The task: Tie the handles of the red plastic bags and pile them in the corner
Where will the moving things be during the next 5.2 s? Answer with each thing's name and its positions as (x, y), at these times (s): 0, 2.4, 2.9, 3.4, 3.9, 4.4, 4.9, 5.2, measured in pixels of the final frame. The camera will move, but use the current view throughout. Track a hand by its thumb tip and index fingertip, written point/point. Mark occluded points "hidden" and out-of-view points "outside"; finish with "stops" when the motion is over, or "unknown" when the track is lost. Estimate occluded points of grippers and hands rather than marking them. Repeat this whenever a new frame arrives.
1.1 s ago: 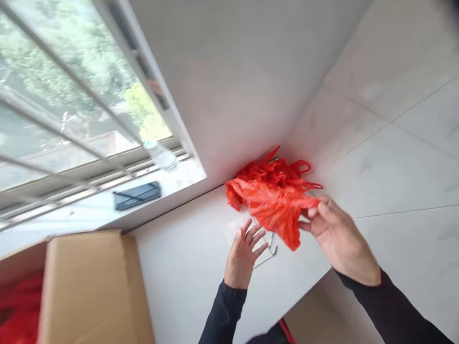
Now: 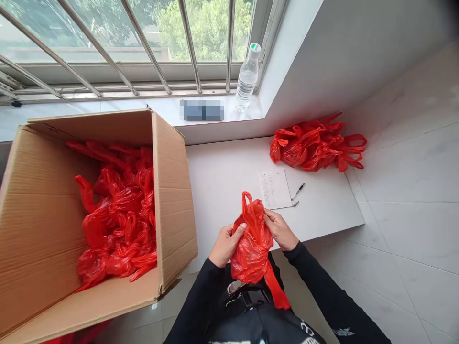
knotted red plastic bag: (252, 247) hidden hidden (243, 242) (247, 237) (245, 233) (244, 233) (247, 229)
left hand: (247, 223)/(248, 230) (119, 290)/(130, 277) (109, 277)/(110, 267) unknown

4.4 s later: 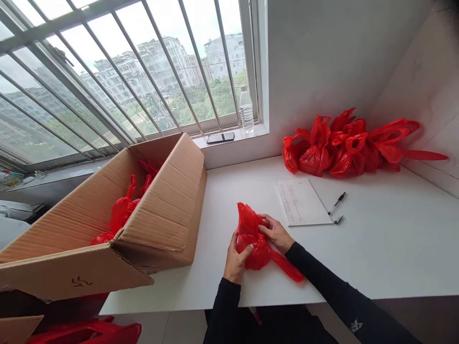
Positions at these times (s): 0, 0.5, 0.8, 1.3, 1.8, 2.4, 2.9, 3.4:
knotted red plastic bag: (252, 241) (251, 240) (255, 236) (250, 226) (244, 219) (243, 228) (241, 231) (245, 240)
left hand: (254, 245)/(244, 226) (247, 235)/(249, 233) (253, 229)/(252, 228) (243, 224)/(244, 223) (241, 221)/(241, 218) (239, 232)/(246, 236) (243, 240)/(245, 234) (235, 223)/(238, 226)
right hand: (257, 225)/(254, 218) (256, 224)/(253, 219) (257, 221)/(255, 214) (253, 217)/(253, 209) (246, 217)/(250, 205) (250, 218)/(249, 216) (242, 235)/(245, 221) (251, 248)/(248, 224)

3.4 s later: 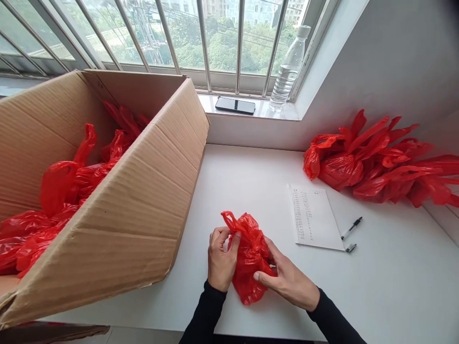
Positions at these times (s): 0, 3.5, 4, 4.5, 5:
red plastic bag with long loop handle: (312, 161) (306, 149) (250, 247) (261, 263) (261, 251)
left hand: (239, 232)/(240, 234) (233, 218)/(238, 214) (247, 224)/(253, 224) (263, 241)/(260, 233) (260, 239)/(257, 228)
right hand: (258, 274)/(254, 236) (301, 152)/(300, 151) (293, 239)/(282, 238) (273, 230)/(269, 216) (283, 222)/(266, 222)

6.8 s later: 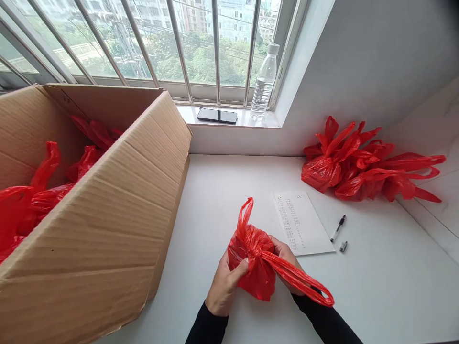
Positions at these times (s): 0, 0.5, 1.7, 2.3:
red plastic bag with long loop handle: (253, 261) (244, 252) (251, 247) (252, 243)
left hand: (249, 255)/(249, 241) (235, 246)/(238, 236) (257, 260)/(249, 245) (236, 251)/(222, 232)
right hand: (258, 257)/(256, 246) (256, 261)/(248, 251) (260, 260)/(257, 258) (263, 255)/(261, 247)

